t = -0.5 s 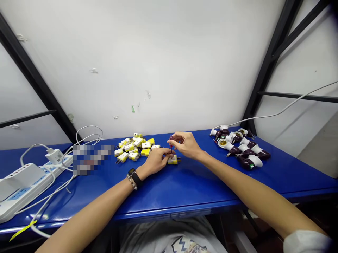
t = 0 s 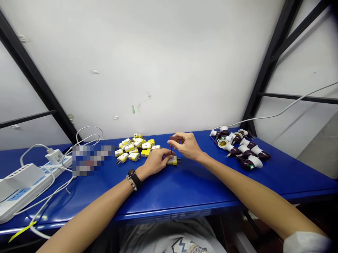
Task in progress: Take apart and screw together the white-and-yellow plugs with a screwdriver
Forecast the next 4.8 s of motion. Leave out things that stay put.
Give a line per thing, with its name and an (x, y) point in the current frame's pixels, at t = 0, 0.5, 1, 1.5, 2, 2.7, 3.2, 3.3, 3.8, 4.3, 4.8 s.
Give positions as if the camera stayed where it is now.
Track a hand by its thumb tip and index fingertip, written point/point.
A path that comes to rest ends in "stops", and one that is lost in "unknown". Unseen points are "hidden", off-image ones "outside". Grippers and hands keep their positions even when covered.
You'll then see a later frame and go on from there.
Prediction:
small screwdriver with dark red handle: (172, 144) (183, 140) (189, 155) (190, 156) (185, 149) (175, 141) (174, 144) stops
white-and-yellow plug: (173, 161) (161, 148) (159, 146) (158, 143) stops
white-and-yellow plug: (156, 148) (156, 148) (156, 148) (156, 148) (156, 148) (171, 160) stops
left hand: (172, 156)/(175, 158) (162, 151)/(162, 147) (168, 157)/(173, 148) (173, 166)/(176, 156) (157, 152)/(159, 150) (171, 163)/(173, 158) (172, 159)/(173, 158) (171, 156)/(173, 158) (171, 155)/(172, 159) (172, 154)/(173, 158) (175, 154)/(173, 157)
right hand: (168, 141)/(170, 142) (175, 138)/(175, 139) (179, 152)/(180, 149) (178, 153)/(180, 150) (182, 151)/(184, 151) (172, 135)/(173, 140) (169, 141)/(170, 145) (168, 142)/(169, 146) (168, 141)/(167, 147) (168, 139)/(164, 142) (168, 140)/(165, 141)

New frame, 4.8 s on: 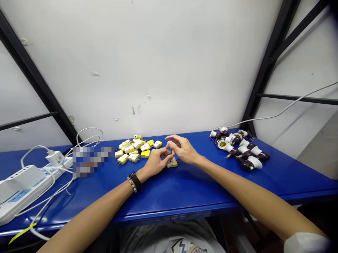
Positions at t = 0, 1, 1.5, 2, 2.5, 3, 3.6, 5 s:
small screwdriver with dark red handle: (173, 145) (173, 144) (174, 142) (174, 143) (177, 141) (177, 150) (193, 145) (189, 143)
white-and-yellow plug: (172, 163) (172, 162) (172, 163) (172, 162) (172, 163) (172, 164) (191, 151) hidden
white plug cover: hidden hidden hidden hidden (164, 157) (163, 152) (175, 155) (175, 155)
left hand: (175, 155)/(173, 158) (174, 154)/(174, 157) (170, 155)/(171, 154) (172, 165)/(172, 159) (165, 153)/(163, 160) (162, 148)/(159, 156) (173, 155)/(176, 152) (157, 147)/(161, 144)
right hand: (168, 142)/(165, 142) (167, 142)/(165, 140) (170, 139)/(167, 139) (171, 137)/(169, 137) (177, 131)/(174, 132) (169, 161)/(170, 155) (192, 159)/(193, 148) (186, 149)/(187, 146)

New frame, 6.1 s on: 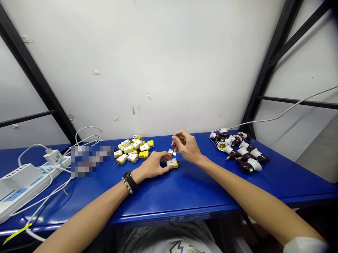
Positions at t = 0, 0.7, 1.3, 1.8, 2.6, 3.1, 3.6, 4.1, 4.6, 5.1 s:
small screwdriver with dark red handle: (175, 144) (174, 146) (173, 147) (173, 145) (173, 144) (173, 144) (175, 143) (180, 137) (177, 155) (177, 157)
left hand: (172, 167)/(173, 160) (173, 156)/(175, 158) (174, 156)/(172, 159) (174, 157)/(171, 160) (175, 156)/(171, 157) (174, 156)/(172, 159) (173, 162)/(171, 156) (158, 150)/(160, 151) (159, 157)/(165, 157) (168, 163)/(169, 160)
right hand: (172, 136)/(175, 139) (170, 141)/(169, 145) (167, 143)/(164, 144) (165, 145)/(163, 143) (167, 143)/(165, 143) (167, 144)/(165, 143) (172, 136)/(170, 137) (179, 129)/(177, 131) (172, 168)/(171, 161) (174, 172)/(171, 161)

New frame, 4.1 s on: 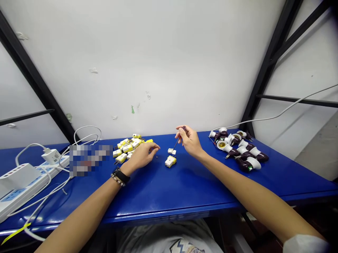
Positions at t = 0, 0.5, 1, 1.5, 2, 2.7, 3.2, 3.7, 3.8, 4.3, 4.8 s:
small screwdriver with dark red handle: (180, 136) (176, 154) (177, 156) (179, 154) (180, 145) (178, 149) (191, 147) (185, 138) (185, 138) (182, 138) (182, 136)
white-and-yellow plug: (171, 162) (170, 163) (173, 165) (173, 166) (175, 165) (175, 166) (190, 153) (192, 150) stops
white-and-yellow plug: (144, 146) (144, 146) (144, 146) (144, 146) (144, 146) (144, 146) (144, 146) (144, 146) (144, 146) (144, 145) (157, 148)
white plug cover: hidden hidden (173, 163) (171, 158) (174, 150) stops
tiny metal screw: (159, 149) hidden hidden hidden hidden hidden (161, 159) stops
left hand: (158, 149)/(160, 150) (158, 156)/(164, 156) (168, 162)/(169, 159) (172, 162)/(171, 159) (168, 163)/(169, 161) (165, 158)/(165, 160) unknown
right hand: (178, 127)/(176, 130) (171, 167)/(170, 160) (174, 170)/(171, 160) (173, 169)/(176, 162) (174, 148)/(174, 148) (172, 162)/(172, 157) (193, 159)/(190, 151) (181, 141)/(180, 141) (178, 140)/(178, 141) (175, 138)/(176, 141) (175, 131)/(179, 138)

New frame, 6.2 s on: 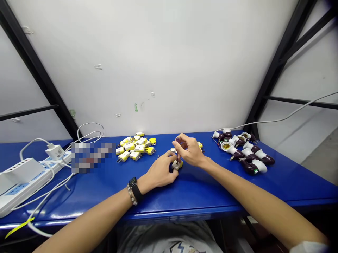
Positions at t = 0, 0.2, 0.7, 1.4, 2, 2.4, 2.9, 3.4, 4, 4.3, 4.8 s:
small screwdriver with dark red handle: (180, 146) (180, 146) (179, 147) (178, 147) (178, 145) (177, 146) (178, 146) (179, 146) (177, 146) (181, 141) (184, 140)
left hand: (174, 169)/(181, 165) (168, 164)/(178, 158) (174, 158)/(179, 160) (176, 157)/(178, 158) (178, 156)/(176, 160) (178, 157)/(178, 159) (179, 158)/(179, 157) (180, 158)/(180, 158) (181, 158)/(176, 159) (177, 163)/(178, 157) (177, 168)/(178, 160)
right hand: (172, 142)/(177, 145) (173, 142)/(177, 145) (171, 144)/(174, 148) (171, 144)/(169, 146) (172, 142)/(171, 143) (170, 144)/(167, 142) (171, 142)/(171, 145) (170, 142)/(171, 145) (170, 143)/(171, 146) (176, 134)/(178, 139) (178, 132)/(180, 137)

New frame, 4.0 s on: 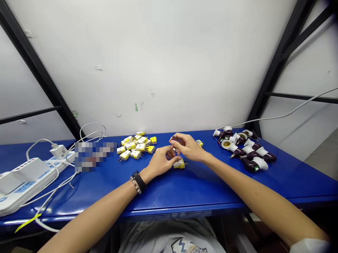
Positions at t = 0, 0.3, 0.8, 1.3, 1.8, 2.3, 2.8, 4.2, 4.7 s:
small screwdriver with dark red handle: (177, 144) (181, 140) (183, 138) (179, 144) (178, 144) (178, 143) (178, 143) (182, 155) (184, 154)
white plug cover: hidden hidden hidden hidden hidden hidden hidden (173, 159) (159, 157)
left hand: (181, 156)/(176, 157) (177, 161)/(178, 155) (178, 166)/(179, 158) (177, 166)/(177, 160) (177, 155)/(179, 158) (180, 156)/(177, 158) (178, 155)/(176, 151) (171, 157)/(175, 156) (159, 152)/(160, 155)
right hand: (170, 141)/(170, 144) (175, 132)/(177, 137) (177, 131)/(180, 135) (172, 141)/(174, 143) (171, 145)/(169, 144) (170, 143)/(168, 142) (173, 138)/(173, 142) (179, 169)/(181, 162) (182, 169)/(183, 161)

